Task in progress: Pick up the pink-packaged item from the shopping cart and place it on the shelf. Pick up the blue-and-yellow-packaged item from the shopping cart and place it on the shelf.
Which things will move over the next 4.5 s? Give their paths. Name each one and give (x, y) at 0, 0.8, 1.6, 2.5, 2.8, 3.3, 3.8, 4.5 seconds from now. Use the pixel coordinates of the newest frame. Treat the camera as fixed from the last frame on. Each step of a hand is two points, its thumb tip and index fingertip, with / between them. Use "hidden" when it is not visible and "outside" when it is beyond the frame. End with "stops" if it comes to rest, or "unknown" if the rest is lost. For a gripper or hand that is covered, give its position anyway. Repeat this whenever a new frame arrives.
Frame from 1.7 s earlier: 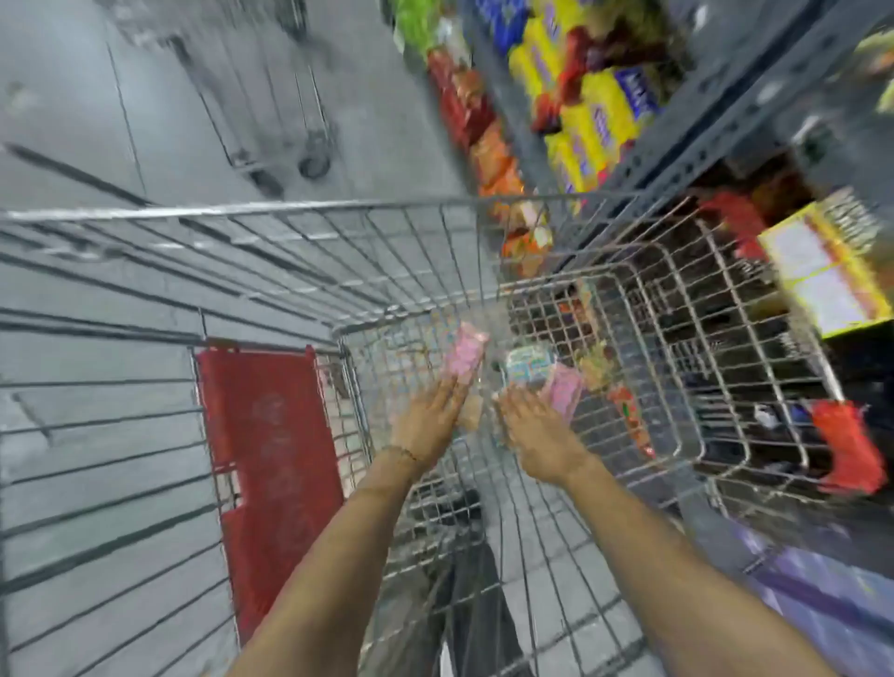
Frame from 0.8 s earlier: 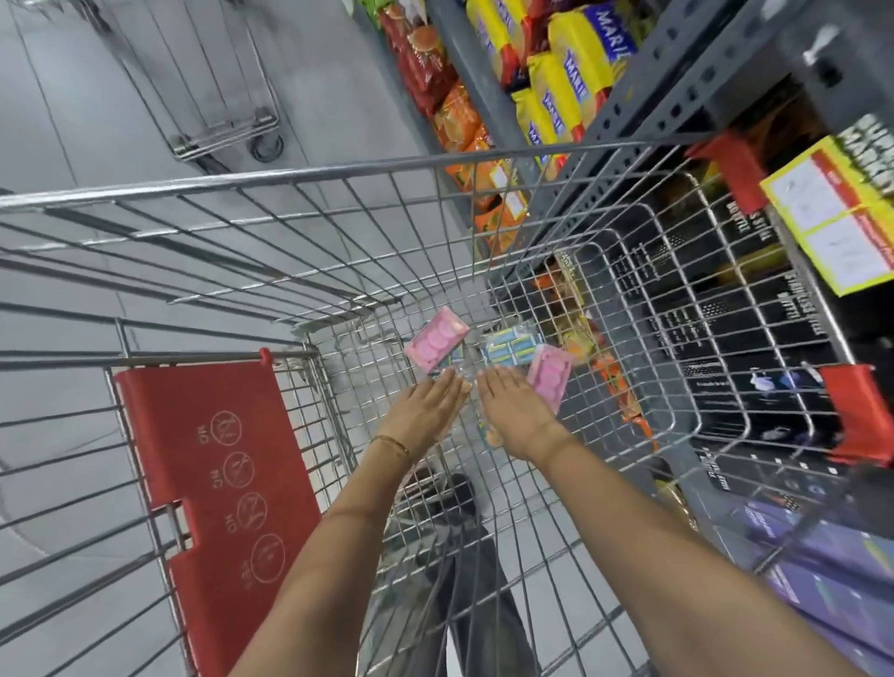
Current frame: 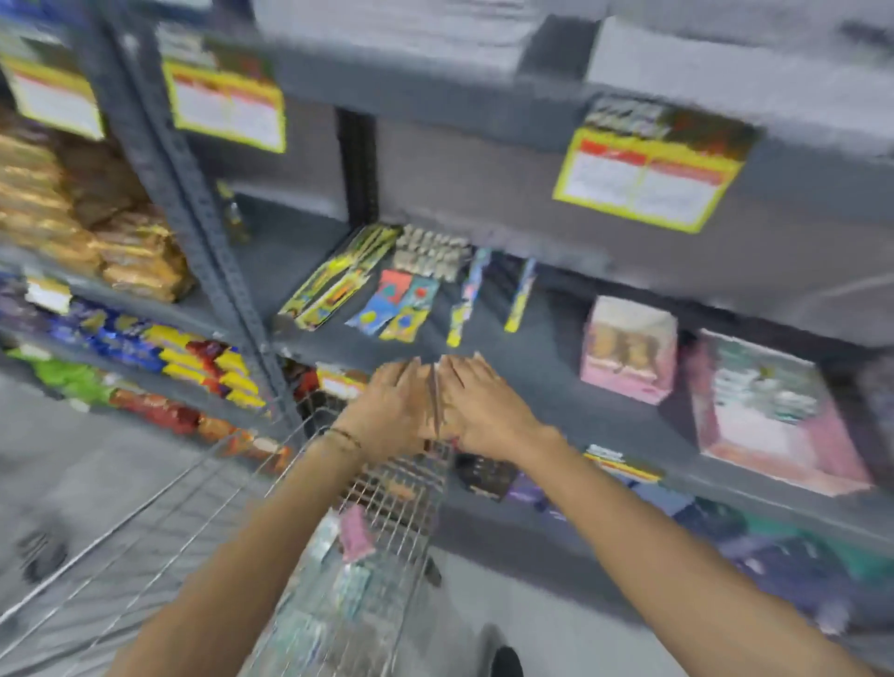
pink eraser pack: (324, 536) hidden hidden (338, 428) (515, 331) (611, 335) (612, 325) (612, 325)
pink eraser pack: (355, 533) (355, 533) (345, 536) (371, 434) (556, 348) (644, 344) (644, 336) (644, 336)
blue-and-yellow eraser pack: (349, 586) (349, 586) (349, 586) (349, 586) hidden hidden hidden (318, 539)
left hand: (429, 422)/(419, 370) (594, 343)/(595, 295) (272, 562)/(266, 535) (338, 479)/(311, 404) (530, 370)/(530, 301) (616, 353)/(621, 290) (361, 468)/(309, 424) (290, 598)/(263, 555)
right hand: (450, 426)/(445, 354) (643, 352)/(639, 302) (344, 556)/(332, 498) (370, 476)/(373, 395) (548, 397)/(559, 318) (634, 368)/(643, 313) (404, 459)/(374, 433) (306, 559)/(324, 508)

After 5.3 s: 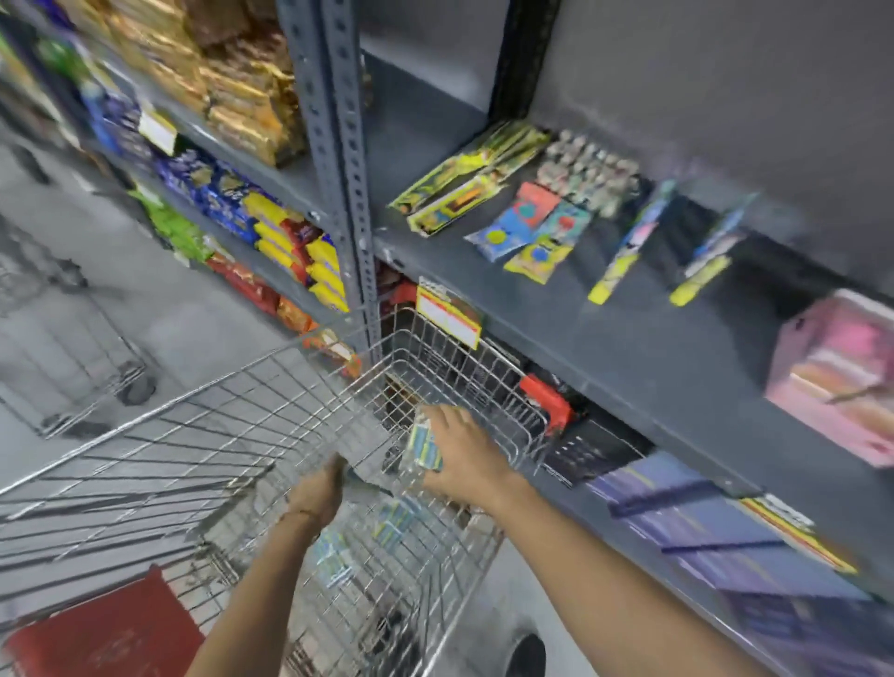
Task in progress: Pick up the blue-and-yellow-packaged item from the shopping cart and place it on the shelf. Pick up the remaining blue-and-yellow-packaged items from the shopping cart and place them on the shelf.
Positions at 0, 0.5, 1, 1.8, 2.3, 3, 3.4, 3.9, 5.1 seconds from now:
blue-and-yellow eraser pack: (423, 444) (610, 432) outside outside outside outside outside hidden hidden
blue-and-yellow eraser pack: (360, 486) (540, 408) outside outside outside outside outside hidden hidden
blue-and-yellow eraser pack: (332, 558) (332, 558) hidden hidden hidden hidden hidden hidden (331, 511)
blue-and-yellow eraser pack: (395, 521) (395, 521) hidden hidden hidden hidden hidden hidden (370, 492)
left hand: (343, 466)/(343, 470) (495, 358)/(496, 370) outside outside outside outside outside (501, 418)/(473, 350) (324, 530)/(313, 476)
right hand: (416, 477)/(425, 401) (599, 475)/(613, 369) outside outside outside outside outside (583, 413)/(569, 374) (377, 517)/(372, 459)

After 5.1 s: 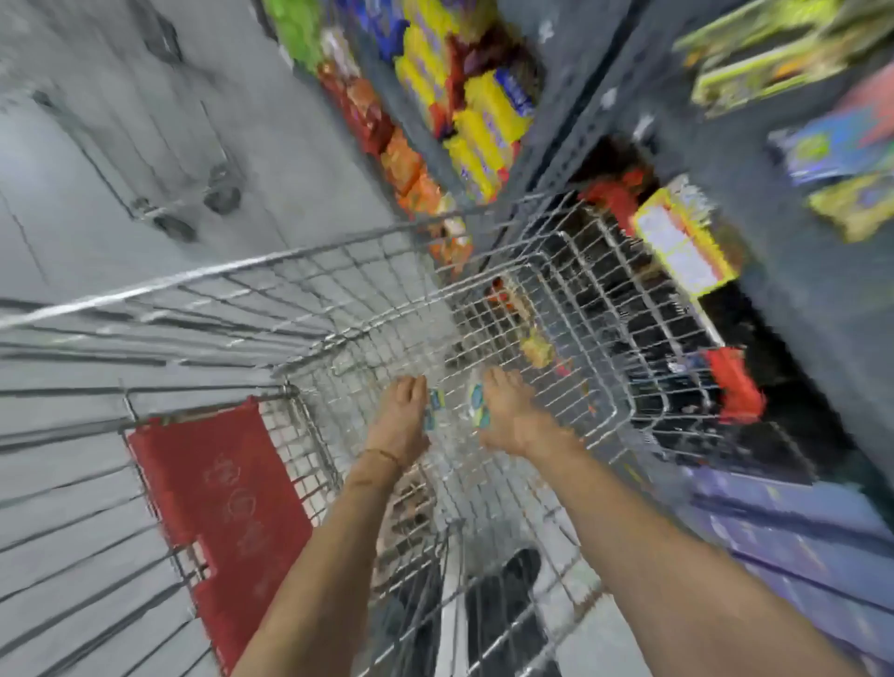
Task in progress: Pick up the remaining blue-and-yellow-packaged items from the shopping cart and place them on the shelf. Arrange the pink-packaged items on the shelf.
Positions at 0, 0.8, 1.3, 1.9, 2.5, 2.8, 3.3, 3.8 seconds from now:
blue-and-yellow eraser pack: (432, 408) outside outside outside outside hidden hidden hidden
blue-and-yellow eraser pack: (479, 405) outside outside outside outside outside stops
left hand: (421, 424)/(420, 366) outside outside outside outside outside outside outside
right hand: (478, 431)/(485, 369) outside outside outside outside outside outside outside

